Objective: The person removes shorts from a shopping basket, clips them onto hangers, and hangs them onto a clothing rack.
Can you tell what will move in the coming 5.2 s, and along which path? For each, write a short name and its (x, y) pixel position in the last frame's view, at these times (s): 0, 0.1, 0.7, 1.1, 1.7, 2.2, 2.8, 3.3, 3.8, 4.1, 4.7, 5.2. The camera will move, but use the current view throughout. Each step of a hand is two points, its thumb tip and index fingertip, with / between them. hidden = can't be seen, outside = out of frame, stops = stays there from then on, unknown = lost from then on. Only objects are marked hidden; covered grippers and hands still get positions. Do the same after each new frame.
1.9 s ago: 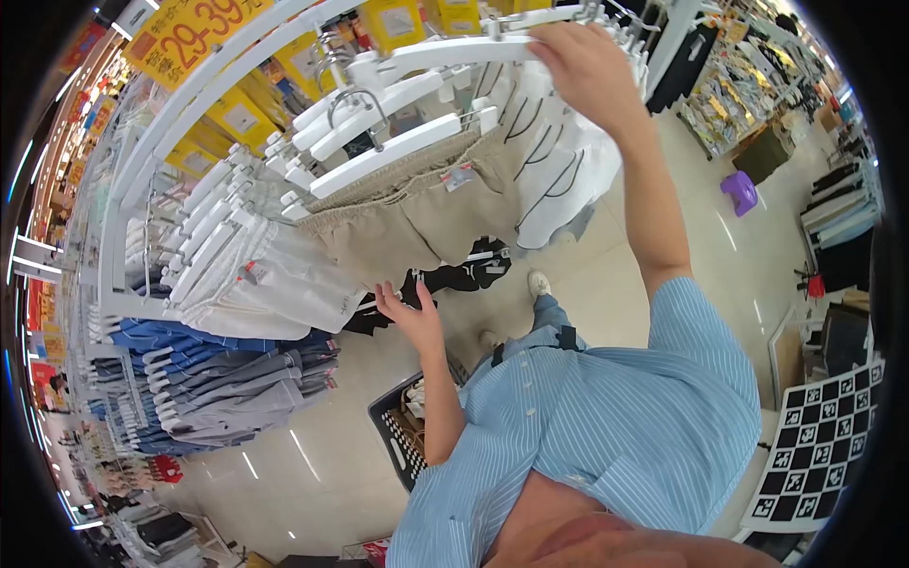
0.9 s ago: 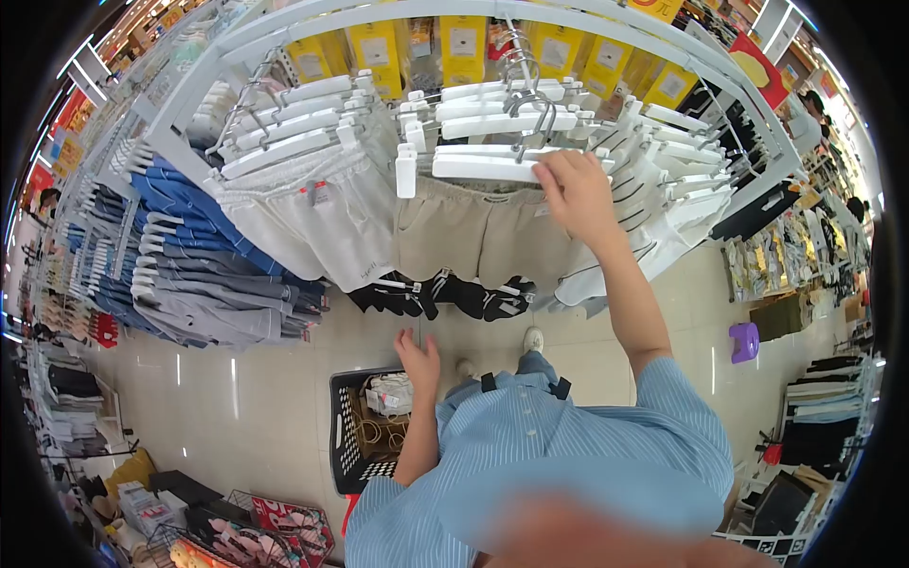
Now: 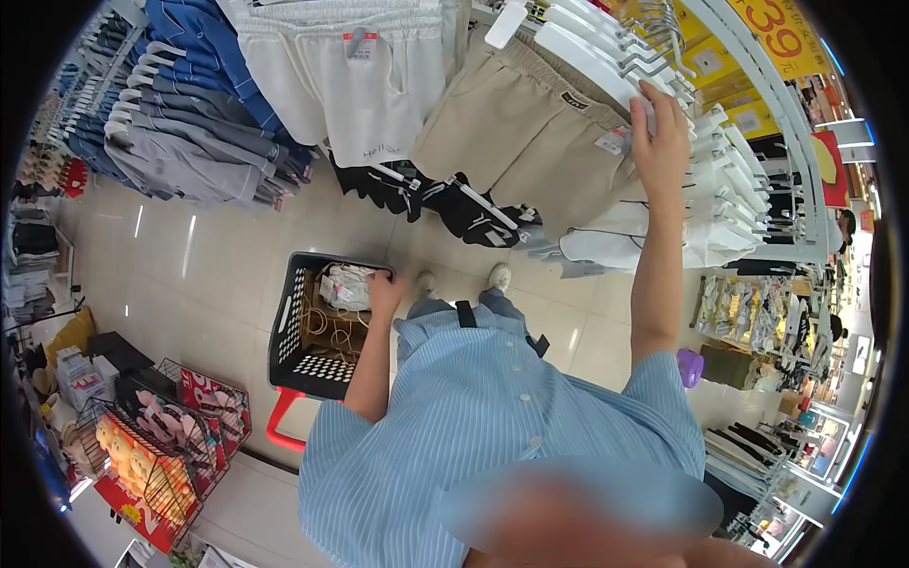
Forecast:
off-white drawstring shorts: (345, 287) (345, 287) (345, 287) (345, 287) (345, 287) (348, 281) (348, 285) (330, 303) (476, 343) (565, 363) (567, 309) (585, 275)
left hand: (398, 274)/(388, 274) (387, 292)/(378, 295) (424, 403)/(428, 408) (409, 411)/(412, 418) (363, 321)/(360, 326) (346, 285)/(341, 278) (354, 299)/(353, 299) (359, 314)/(358, 305) (536, 375)/(549, 369) (569, 379)/(592, 367) (505, 289)/(511, 243) (502, 205)/(500, 208)
right hand: (637, 102)/(645, 88) (640, 105)/(651, 87) (531, 304)/(531, 296) (566, 338)/(564, 339) (527, 380)/(524, 381) (534, 406)/(535, 414) (529, 407)/(529, 413) (528, 375)/(528, 377) (534, 365)/(539, 338) (556, 357)/(563, 334) (639, 320)/(650, 294) (670, 282)/(672, 270)

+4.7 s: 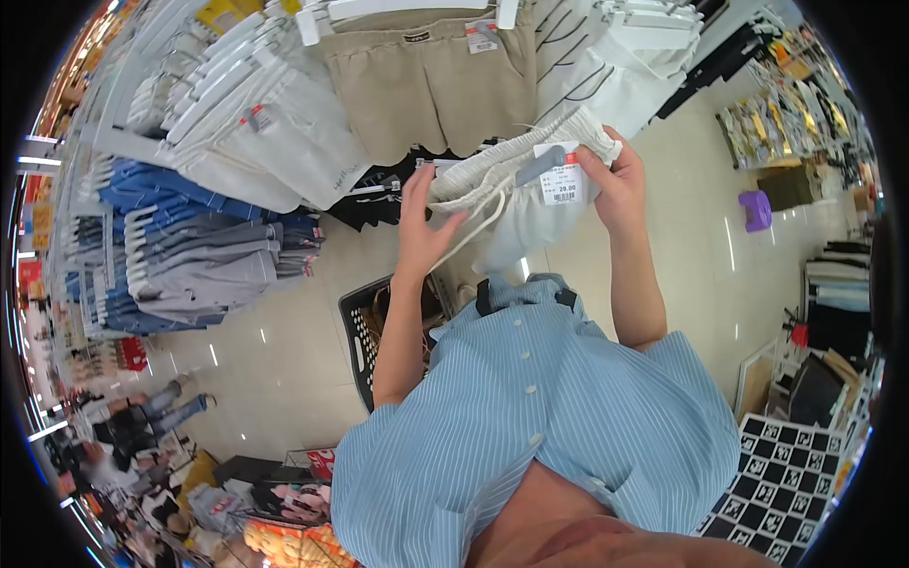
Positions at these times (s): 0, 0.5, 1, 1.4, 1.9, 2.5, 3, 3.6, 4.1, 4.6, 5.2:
off-white drawstring shorts: (521, 192) (513, 155) (534, 163) (546, 159) (466, 145) (468, 156) (466, 179) (520, 145) (454, 151) (454, 165) (434, 161)
left hand: (466, 211)/(439, 171) (409, 148)/(411, 152) (477, 135)/(465, 107) (527, 111)/(523, 101) (432, 77)/(429, 82) (389, 85)/(387, 90) (443, 111)/(451, 114) (436, 162)/(431, 155) (352, 116)/(348, 113) (355, 163)/(361, 162) (320, 164)/(324, 153)
right hand: (579, 152)/(576, 125) (591, 102)/(594, 94) (587, 108)/(579, 105) (532, 111)/(534, 114) (540, 157)/(545, 155) (559, 158)/(571, 163) (477, 151)/(488, 134) (575, 75)/(578, 67) (559, 113)/(559, 100) (528, 122)/(531, 101) (529, 111)/(532, 97)

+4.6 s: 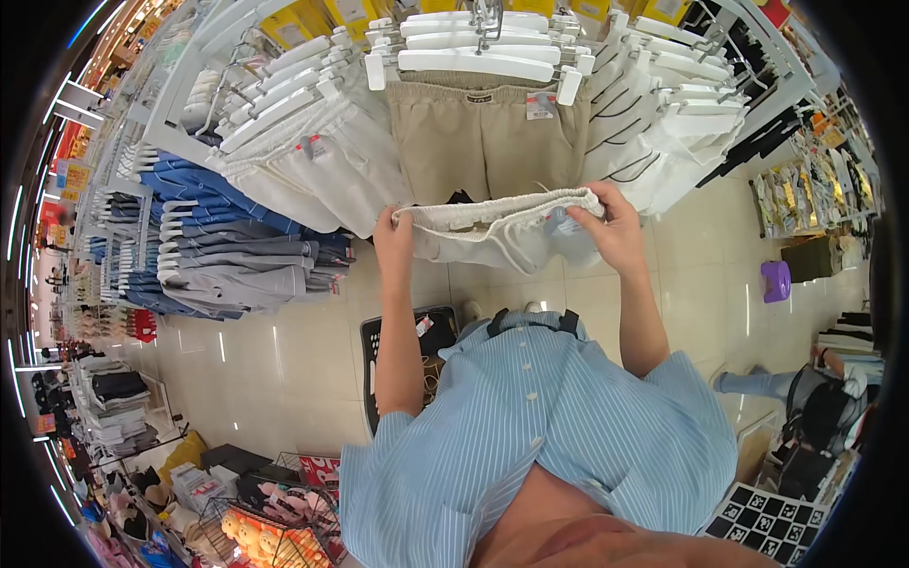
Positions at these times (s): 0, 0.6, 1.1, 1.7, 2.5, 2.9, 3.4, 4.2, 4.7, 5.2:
off-white drawstring shorts: (497, 231) (476, 225) (456, 214) (407, 239) (426, 246) (437, 246) (454, 256) (488, 277) (463, 285) (476, 259)
white clip hanger: (476, 62) (476, 62) (476, 62) (475, 64) (489, 131) (492, 186) (488, 209) (535, 255) (520, 247) (497, 218)
left hand: (404, 214)/(410, 213) (372, 211)/(377, 200) (363, 192)/(368, 186) (356, 217)/(361, 212) (379, 211)/(377, 184) (385, 187)/(395, 186) (420, 196)/(424, 197) (469, 254)/(460, 210) (472, 258)/(460, 203) (461, 220)/(445, 205)
right hand: (573, 210)/(578, 188) (575, 194)/(579, 179) (551, 192)/(552, 179) (558, 74)/(589, 80) (597, 126)/(586, 134) (568, 187)/(557, 196) (525, 236)/(547, 214) (512, 225)/(501, 204) (481, 262)/(478, 226) (489, 237)/(501, 201)

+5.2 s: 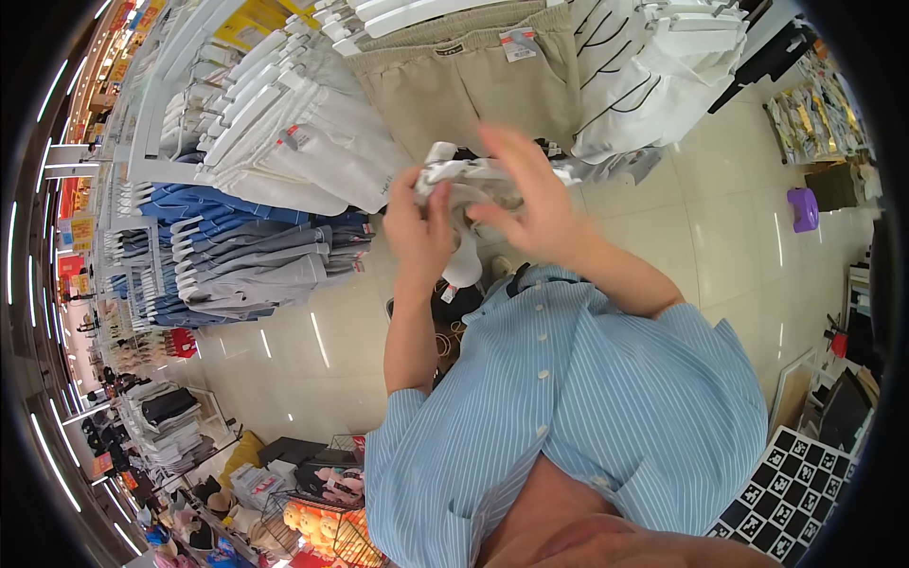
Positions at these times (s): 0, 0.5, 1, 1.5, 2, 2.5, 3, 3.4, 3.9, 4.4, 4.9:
off-white drawstring shorts: (469, 220) (431, 217) (410, 240) (402, 233) (417, 253) (417, 257) (463, 286) (481, 272) (500, 281) (491, 254) (475, 207)
white clip hanger: (490, 170) (444, 161) (399, 173) (387, 174) (412, 183) (415, 222) (469, 255) (487, 237) (497, 248) (481, 208) (471, 135)
left hand: (444, 181)/(425, 168) (317, 210)/(314, 199) (253, 242)/(261, 221) (264, 252)/(271, 228) (304, 235)/(309, 228) (371, 257)/(348, 262) (497, 256)/(485, 223) (495, 245)/(483, 223) (517, 251)/(505, 224) (501, 225)/(468, 178) (378, 181)/(377, 177)
right hand: (473, 194)/(477, 153) (506, 190)/(500, 158) (517, 215)/(516, 193) (538, 201)/(540, 186) (558, 179)/(555, 171) (514, 237)/(517, 228) (523, 268)/(514, 255) (547, 252)/(544, 240) (541, 253)/(540, 241) (531, 206)/(536, 181) (593, 128)/(587, 118)

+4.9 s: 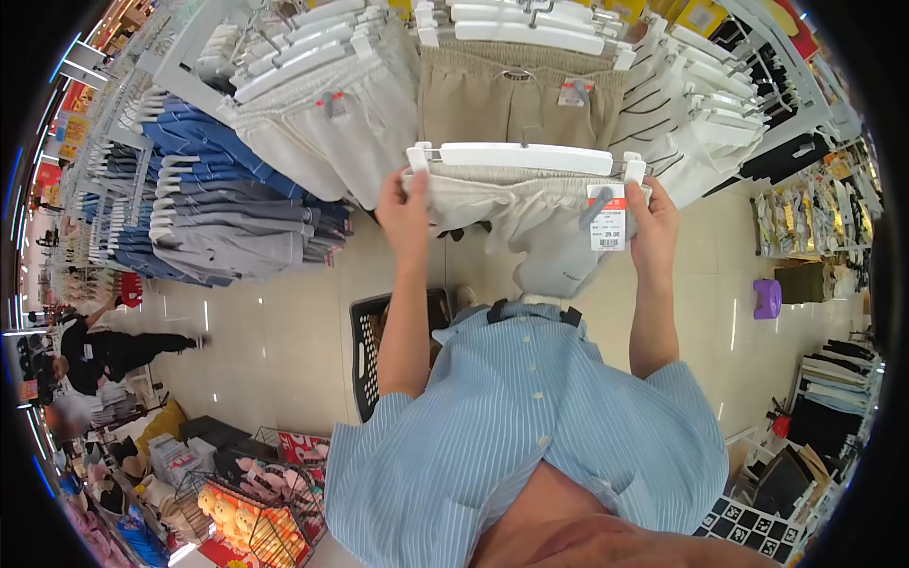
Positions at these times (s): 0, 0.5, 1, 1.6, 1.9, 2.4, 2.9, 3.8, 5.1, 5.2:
off-white drawstring shorts: (523, 220) (505, 146) (516, 125) (511, 154) (513, 162) (514, 157) (513, 141) stops
white clip hanger: (525, 156) (533, 52) stops
left hand: (419, 171)/(415, 168) (396, 61)/(395, 60) (443, 108)/(431, 97) (437, 201)/(428, 198) (425, 231)/(413, 236) (416, 228)/(402, 230) (431, 308)/(429, 307) (429, 317)/(431, 323) (432, 322)/(435, 327) (433, 323)/(436, 329)
right hand: (631, 182)/(625, 172) (616, 91)/(612, 87) (597, 130)/(600, 116) (574, 216)/(583, 216) (589, 239)/(590, 244) (589, 241)/(594, 247) (608, 21)/(604, 15) (558, 16)/(563, 15) stops

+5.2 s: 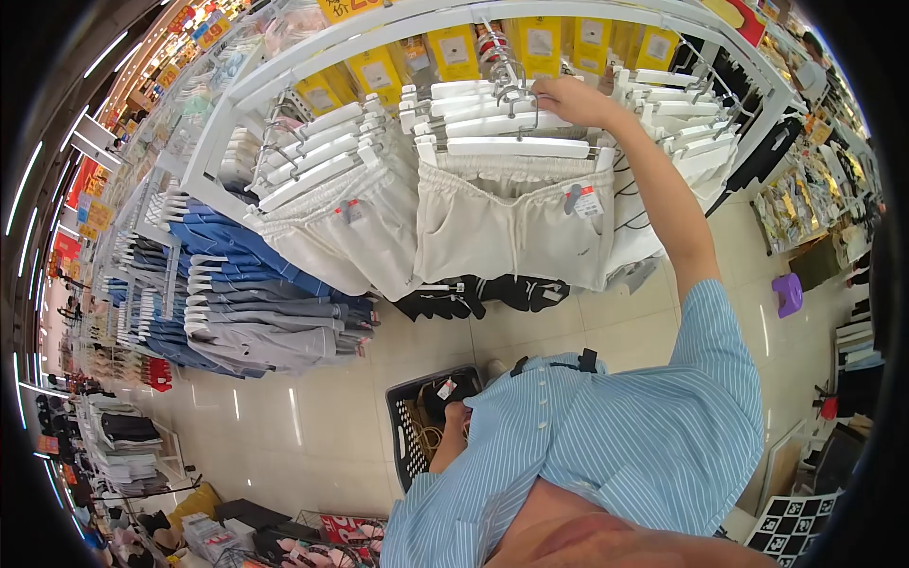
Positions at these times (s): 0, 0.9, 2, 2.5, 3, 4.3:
white clip hanger: (491, 87) (495, 81) (561, 37) (614, 97) (508, 174) (520, 142)
left hand: (467, 400)/(470, 405) (471, 406)/(474, 410) (475, 414)/(469, 416) (472, 404)/(467, 407) (473, 412)/(468, 415) (480, 427)/(474, 427)
right hand: (537, 103)/(536, 95) (527, 78)/(533, 78) (605, 49)/(615, 48) (679, 125)/(672, 136) (536, 165)/(556, 168) (592, 146)/(600, 134)

